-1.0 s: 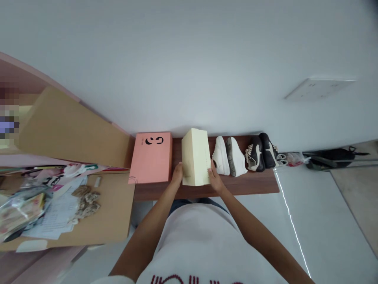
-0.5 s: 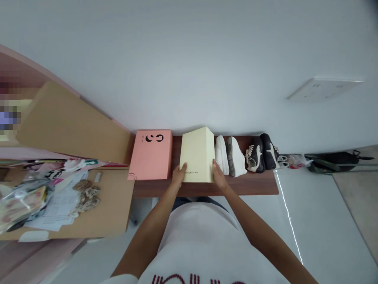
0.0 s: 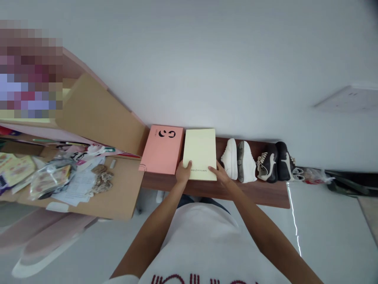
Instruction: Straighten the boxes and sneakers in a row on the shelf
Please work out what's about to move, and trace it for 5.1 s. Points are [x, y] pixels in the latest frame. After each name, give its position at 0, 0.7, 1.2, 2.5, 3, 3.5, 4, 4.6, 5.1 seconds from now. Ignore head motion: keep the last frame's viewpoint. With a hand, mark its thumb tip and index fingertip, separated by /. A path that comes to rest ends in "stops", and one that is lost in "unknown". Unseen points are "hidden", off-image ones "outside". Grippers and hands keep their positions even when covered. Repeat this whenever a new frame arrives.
white sneaker: [230, 159] [230, 159] [230, 159] [231, 158] [228, 157] [226, 154] stops
white sneaker: [247, 163] [247, 163] [247, 163] [246, 162] [246, 160] [245, 156] [241, 155] stops
left hand: [191, 162]/[187, 161] [191, 160]/[185, 158] [189, 161]/[181, 157] [229, 178]/[225, 173] [231, 176]/[231, 170] [231, 174]/[232, 170] [229, 170]/[230, 167] [228, 169]/[229, 168] [246, 170]/[246, 165]
right hand: [209, 168]/[211, 158] [207, 167]/[208, 160] [207, 167]/[212, 159] [247, 183]/[248, 177] [248, 180]/[247, 175] [243, 176]/[242, 176] [242, 173]/[238, 172] [240, 174]/[236, 172] [254, 168]/[252, 168]

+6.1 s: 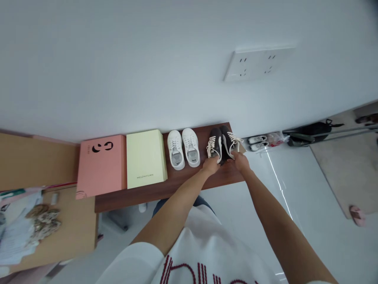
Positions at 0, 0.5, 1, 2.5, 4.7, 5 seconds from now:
pink shoebox: [102, 166] [102, 166] [102, 166] [102, 166] [96, 173] [93, 173]
left hand: [219, 166]/[218, 161] [218, 158]/[219, 157] [220, 156]/[221, 154] [136, 188]/[141, 184] [84, 192]/[84, 185] [85, 193]/[84, 187]
right hand: [229, 160]/[231, 156] [230, 158]/[230, 155] [229, 157]/[229, 155] [190, 165]/[188, 160] [107, 185]/[123, 173] [111, 192]/[122, 177]

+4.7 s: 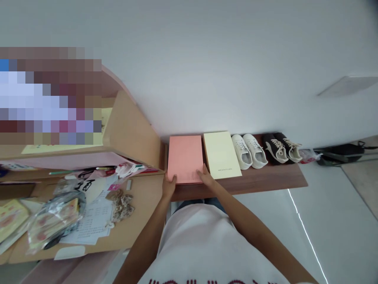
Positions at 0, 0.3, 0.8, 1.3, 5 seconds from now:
left hand: [175, 175]/[170, 170] [175, 176]/[170, 171] [211, 161]/[209, 161] [234, 173]/[223, 160] [231, 170]/[228, 167]
right hand: [197, 170]/[201, 163] [200, 177]/[201, 166] [235, 162]/[232, 160] [238, 160]/[229, 165] [272, 153]/[267, 150]

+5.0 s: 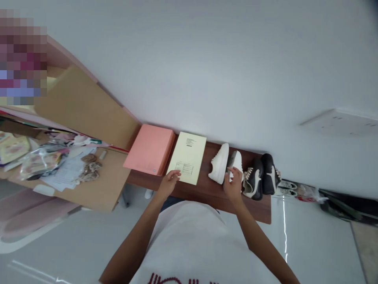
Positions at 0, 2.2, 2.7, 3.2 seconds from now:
left hand: [178, 176]/[181, 172] [139, 153]/[141, 153] [138, 152]/[143, 153] [124, 145]/[135, 150]

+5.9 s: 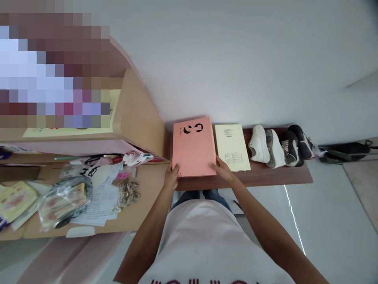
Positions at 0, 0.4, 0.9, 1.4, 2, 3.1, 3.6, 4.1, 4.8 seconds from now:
pale yellow shoebox: [232, 148] [232, 148] [232, 148] [232, 148] [232, 146] [237, 143] [239, 141] [235, 147] [241, 146]
left hand: [179, 163]/[177, 158] [182, 161]/[175, 155] [182, 161]/[175, 156] [188, 158]/[179, 150] [231, 156]/[218, 149] [227, 153]/[228, 156] [242, 153]/[234, 153] [239, 157]/[231, 154] [228, 154]/[224, 156]
right hand: [209, 164]/[209, 155] [206, 162]/[206, 156] [205, 162]/[208, 155] [211, 160]/[219, 150] [245, 151]/[249, 146] [252, 150]/[246, 152] [250, 153]/[247, 146] [249, 154]/[242, 147] [262, 152]/[255, 146]

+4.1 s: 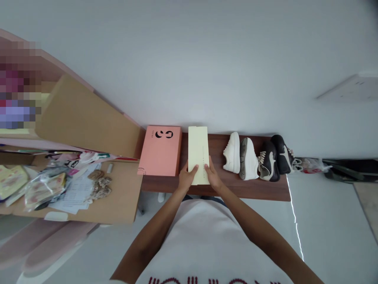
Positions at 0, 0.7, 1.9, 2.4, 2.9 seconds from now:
pale yellow shoebox: [198, 155] [209, 155] [200, 154] [199, 153] [198, 151]
left hand: [198, 166]/[194, 161] [194, 162]/[194, 163] [191, 164]/[187, 160] [190, 162]/[185, 159] [190, 160]/[181, 156]
right hand: [207, 164]/[209, 156] [224, 164]/[224, 156] [209, 163]/[210, 158] [207, 162]/[208, 158] [209, 160]/[212, 154]

